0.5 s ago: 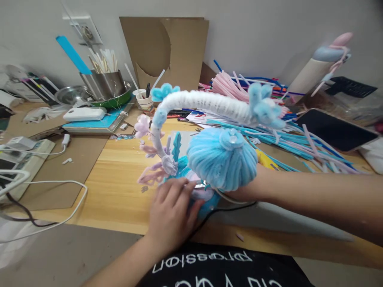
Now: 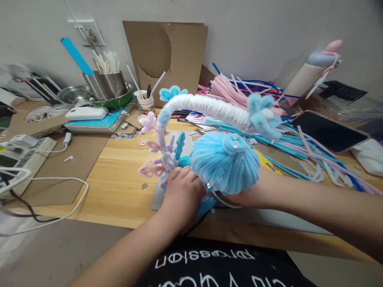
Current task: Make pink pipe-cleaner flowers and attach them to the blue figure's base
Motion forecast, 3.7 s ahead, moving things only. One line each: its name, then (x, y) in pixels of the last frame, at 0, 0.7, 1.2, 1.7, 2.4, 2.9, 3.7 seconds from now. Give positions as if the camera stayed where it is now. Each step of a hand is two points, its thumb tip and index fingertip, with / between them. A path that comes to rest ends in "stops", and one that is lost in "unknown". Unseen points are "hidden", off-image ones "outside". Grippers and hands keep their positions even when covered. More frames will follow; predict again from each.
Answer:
scissors with pale green handles: hidden (234, 199) (231, 192) (232, 191) (223, 182) (223, 182) (217, 189)
pale lilac pipe-cleaner piece: hidden (175, 183) (175, 183) (175, 183) (175, 183) (175, 183) (182, 180)
left hand: (199, 182)/(200, 189) (249, 212)/(240, 188) (268, 210)/(241, 174) (270, 206)/(247, 171) (252, 182)/(241, 167) (251, 182)/(238, 169) (181, 181)/(184, 176)

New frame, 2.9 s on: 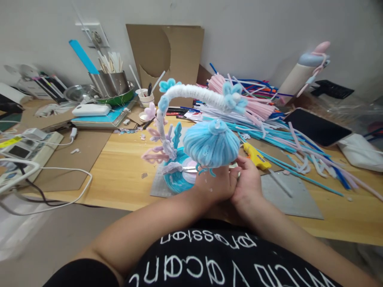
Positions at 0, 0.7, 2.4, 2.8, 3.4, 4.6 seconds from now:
blue and white pipe-cleaner lamp figure: (196, 140) (198, 146) (193, 142) (193, 142) (189, 135) (196, 134)
scissors with pale green handles: (215, 171) (209, 176) (222, 170) (220, 193) (213, 198) (206, 193)
pale lilac pipe-cleaner piece: (172, 168) (178, 168) (174, 164) (173, 168) (173, 163) (178, 162)
left hand: (239, 169)/(229, 159) (177, 169)/(180, 165) (176, 165)/(179, 166) (178, 169)/(179, 168) (177, 163)/(176, 165) (181, 162)/(179, 163)

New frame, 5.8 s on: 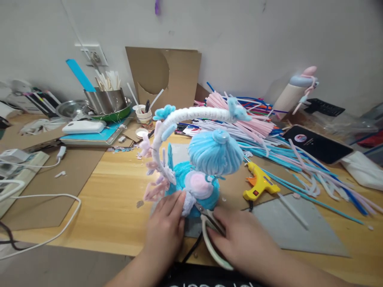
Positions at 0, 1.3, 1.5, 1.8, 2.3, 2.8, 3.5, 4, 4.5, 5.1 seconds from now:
blue and white pipe-cleaner lamp figure: (196, 156) (204, 161) (199, 155) (195, 156) (197, 154) (198, 151) (199, 153) (196, 149) stops
scissors with pale green handles: (209, 225) (209, 219) (207, 218) (210, 219) (209, 215) (207, 211) (204, 210) (202, 203) (207, 208) (234, 199)
pale lilac pipe-cleaner piece: (189, 203) (188, 200) (189, 200) (187, 201) (185, 196) (185, 191) (184, 192) (185, 191) (186, 192) (181, 193)
left hand: (176, 212)/(186, 194) (175, 213)/(185, 196) (178, 212)/(185, 196) (192, 238)/(201, 227) (212, 248)/(211, 216) (219, 245)/(210, 207) (223, 241)/(220, 207) (222, 245)/(215, 202) (222, 240)/(212, 205) (206, 235)/(204, 202)
right hand: (210, 224)/(215, 230) (207, 215)/(215, 221) (206, 213)/(214, 218) (208, 213)/(216, 217) (213, 218)/(217, 216) (210, 213)/(217, 213) (204, 207)/(209, 205) (204, 200)/(209, 196) (208, 207)/(210, 202) (238, 204)/(245, 207)

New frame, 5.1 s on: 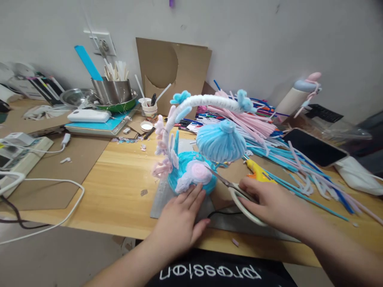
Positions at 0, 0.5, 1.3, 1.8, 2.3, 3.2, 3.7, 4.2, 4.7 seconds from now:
blue and white pipe-cleaner lamp figure: (201, 145) (194, 154) (198, 149) (200, 151) (193, 148) (195, 147) (193, 147) (199, 156) (198, 149)
scissors with pale green handles: (235, 191) (224, 190) (213, 188) (230, 210) (209, 211) (202, 211) (197, 211) (199, 219) (199, 211)
pale lilac pipe-cleaner piece: (184, 183) (179, 180) (172, 180) (175, 178) (174, 176) (174, 176) (174, 177) (177, 183) (177, 184)
left hand: (208, 222)/(206, 193) (174, 193)/(175, 182) (177, 179)/(179, 176) (179, 180)/(180, 177) (179, 175)/(179, 175) (180, 176)/(178, 175) (179, 177)/(178, 175) (180, 183)/(182, 180) (180, 183)/(183, 180)
right hand: (238, 195)/(245, 199) (223, 179)/(221, 175) (217, 193)/(219, 190) (222, 197)/(222, 217) (209, 194)/(203, 219) (201, 193)/(195, 218) (194, 191)/(189, 219) (190, 199)/(191, 227) (194, 192)/(188, 222)

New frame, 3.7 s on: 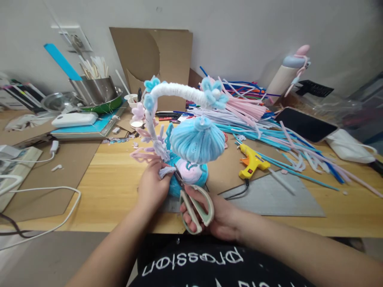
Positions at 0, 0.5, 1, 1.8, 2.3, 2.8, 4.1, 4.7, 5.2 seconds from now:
blue and white pipe-cleaner lamp figure: (183, 139) (190, 147) (189, 140) (189, 145) (187, 143) (189, 142) (189, 143) (191, 143) (183, 141)
scissors with pale green handles: (190, 201) (194, 207) (193, 200) (195, 202) (194, 202) (198, 199) (202, 201) (224, 170) hidden
right hand: (187, 182)/(183, 209) (183, 190)/(187, 217) (187, 183)/(183, 212) (181, 196)/(187, 214) (178, 185)/(185, 211) (184, 199)/(193, 213) (187, 201)/(200, 218) (217, 168)/(220, 166) (206, 153)/(204, 150)

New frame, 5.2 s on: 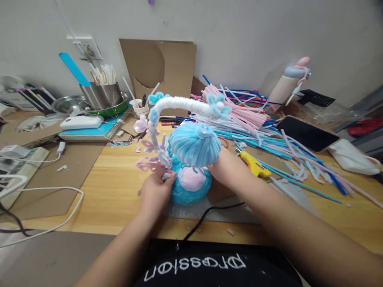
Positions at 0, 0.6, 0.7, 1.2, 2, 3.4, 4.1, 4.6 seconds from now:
blue and white pipe-cleaner lamp figure: (184, 147) (191, 147) (191, 147) (192, 148) (191, 151) (197, 153) (193, 148) (197, 153)
pale lilac pipe-cleaner piece: (168, 175) (172, 178) (172, 178) (176, 181) (168, 182) (180, 171) (176, 181) (178, 183)
left hand: (173, 173)/(173, 174) (179, 177)/(182, 181) (178, 178)/(182, 178) (177, 184)/(177, 182) (173, 181)/(174, 180) (170, 207)/(176, 193) (178, 209)/(179, 188) (176, 205)/(180, 189)
right hand: (207, 159)/(205, 156) (190, 189)/(180, 189) (189, 189)/(178, 188) (190, 186)/(175, 187) (179, 188)/(179, 191) (172, 173)/(176, 177) (172, 183)/(172, 184) (171, 185)/(171, 187)

